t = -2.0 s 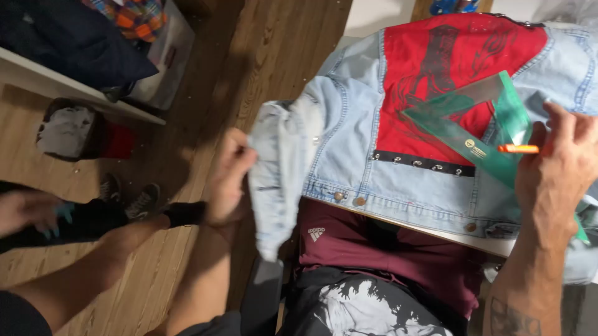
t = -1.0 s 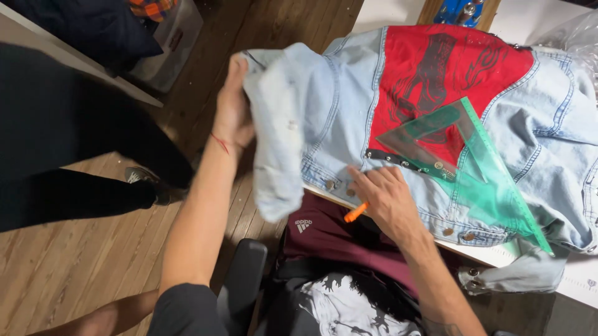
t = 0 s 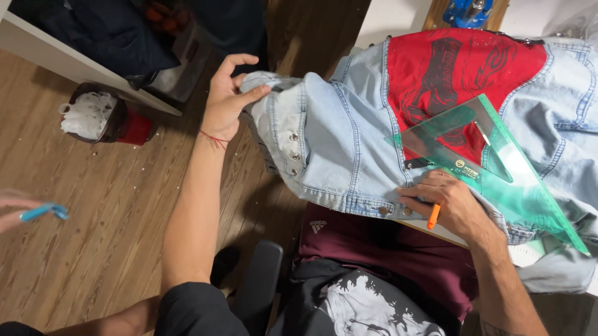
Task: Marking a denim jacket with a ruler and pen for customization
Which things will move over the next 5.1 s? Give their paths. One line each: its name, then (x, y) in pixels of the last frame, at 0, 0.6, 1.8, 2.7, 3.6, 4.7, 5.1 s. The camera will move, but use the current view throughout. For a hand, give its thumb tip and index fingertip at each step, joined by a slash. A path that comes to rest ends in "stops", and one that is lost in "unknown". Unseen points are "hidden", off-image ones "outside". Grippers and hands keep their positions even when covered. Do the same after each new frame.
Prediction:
light blue denim jacket with red panel: (439, 135) (444, 131) (466, 141) stops
orange pen: (434, 216) (431, 213) outside outside outside outside outside
left hand: (270, 89)/(256, 63) (284, 132)/(270, 68) (372, 88)/(379, 83) outside outside outside outside
right hand: (404, 204)/(401, 192) (402, 205)/(403, 170) (478, 295)/(459, 276) outside outside outside outside

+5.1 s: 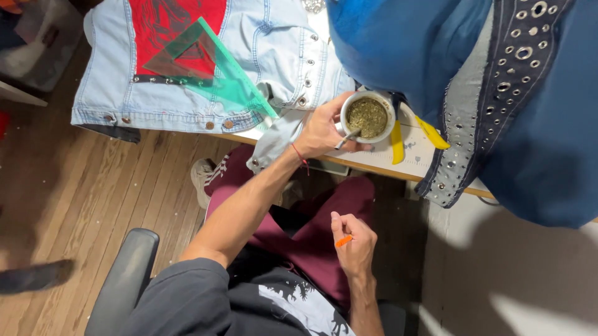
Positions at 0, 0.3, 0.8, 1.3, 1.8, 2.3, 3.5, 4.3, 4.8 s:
orange pen: (344, 241) (326, 231) hidden hidden hidden (276, 228) (275, 217) stops
mate cup with metal straw: (367, 118) (349, 139) (249, 88) (210, 23) (227, 55) (327, 117) (368, 110) stops
left hand: (367, 148)/(369, 98) (357, 173)/(345, 112) (258, 135)/(262, 69) (187, 36)/(248, 50) (183, 55)/(272, 75) (327, 151)/(328, 91) (363, 135)/(361, 91) stops
right hand: (334, 215)/(339, 234) (315, 209)/(323, 225) (292, 187)/(293, 193) (299, 197)/(301, 198) (291, 221)/(293, 217) (284, 224)/(287, 214) (274, 201)/(282, 204) stops

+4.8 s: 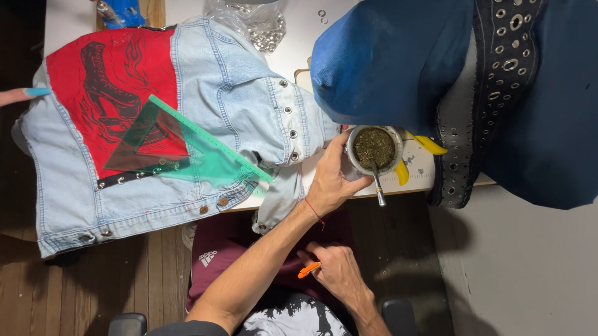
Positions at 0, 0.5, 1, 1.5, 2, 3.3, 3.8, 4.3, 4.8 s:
light blue denim jacket with red panel: (173, 131) (173, 131) (173, 131) (173, 131) (173, 131) (173, 131) (176, 116) (165, 118) (121, 127)
green transparent set square: (176, 149) (176, 149) (176, 149) (176, 149) (176, 149) (176, 149) (176, 149) (173, 145) (162, 147)
orange pen: (309, 269) (309, 269) (311, 264) (305, 262) hidden (245, 283) (215, 258) (206, 167) (200, 159)
left hand: (372, 175)/(355, 131) (372, 175)/(354, 132) (378, 178)/(354, 128) (375, 181)/(353, 130) (321, 231)/(303, 185) (148, 199)/(144, 170) (108, 126)/(81, 83) (59, 145)/(44, 125) (43, 238)/(60, 238)
right hand: (300, 255)/(309, 253) (300, 255)/(310, 255) (314, 263)/(305, 250) (314, 263)/(304, 255) (285, 260)/(290, 235) (237, 270)/(250, 274) (191, 244)/(196, 246) (202, 182)/(198, 142) (187, 181)/(192, 138)

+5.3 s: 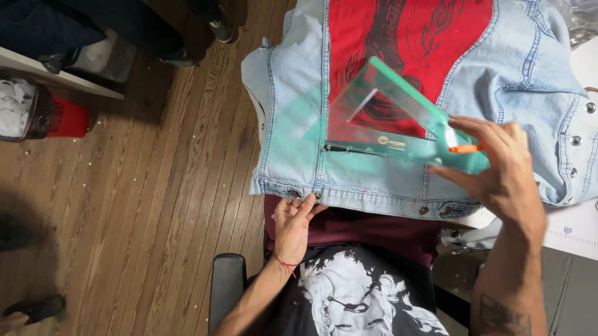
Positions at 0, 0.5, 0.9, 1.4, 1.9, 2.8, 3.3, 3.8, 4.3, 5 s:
light blue denim jacket with red panel: (416, 107) (422, 108) (402, 108) stops
green transparent set square: (397, 126) (362, 111) (355, 189) (368, 215) stops
orange pen: (464, 148) (420, 112) (434, 203) (429, 232) (415, 228) (449, 227) (452, 229) (454, 228) (455, 229) (458, 231)
left hand: (310, 199)/(299, 209) (309, 196)/(295, 205) (354, 286)/(319, 292) (306, 247)/(321, 234) (313, 211)/(331, 203) (311, 210)/(331, 204) (314, 211)/(332, 205) stops
right hand: (430, 174)/(450, 127) (407, 139)/(413, 92) (422, 224)/(415, 169) (427, 231)/(409, 202) (424, 223)/(398, 198) (457, 227)/(436, 205) (449, 223)/(436, 209) (439, 223)/(439, 210) (449, 222)/(440, 211) (441, 224)/(440, 209)

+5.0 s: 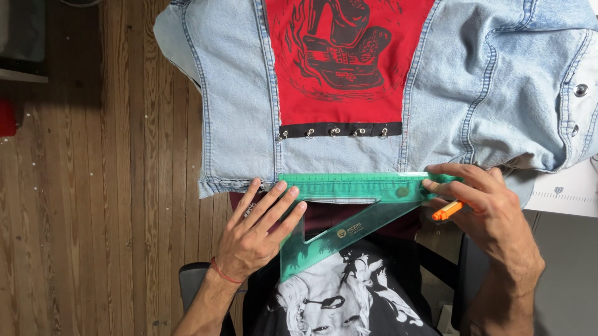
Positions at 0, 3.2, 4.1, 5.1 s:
green transparent set square: (345, 209) (335, 221) (345, 195) (347, 201)
orange pen: (448, 211) hidden hidden (451, 181)

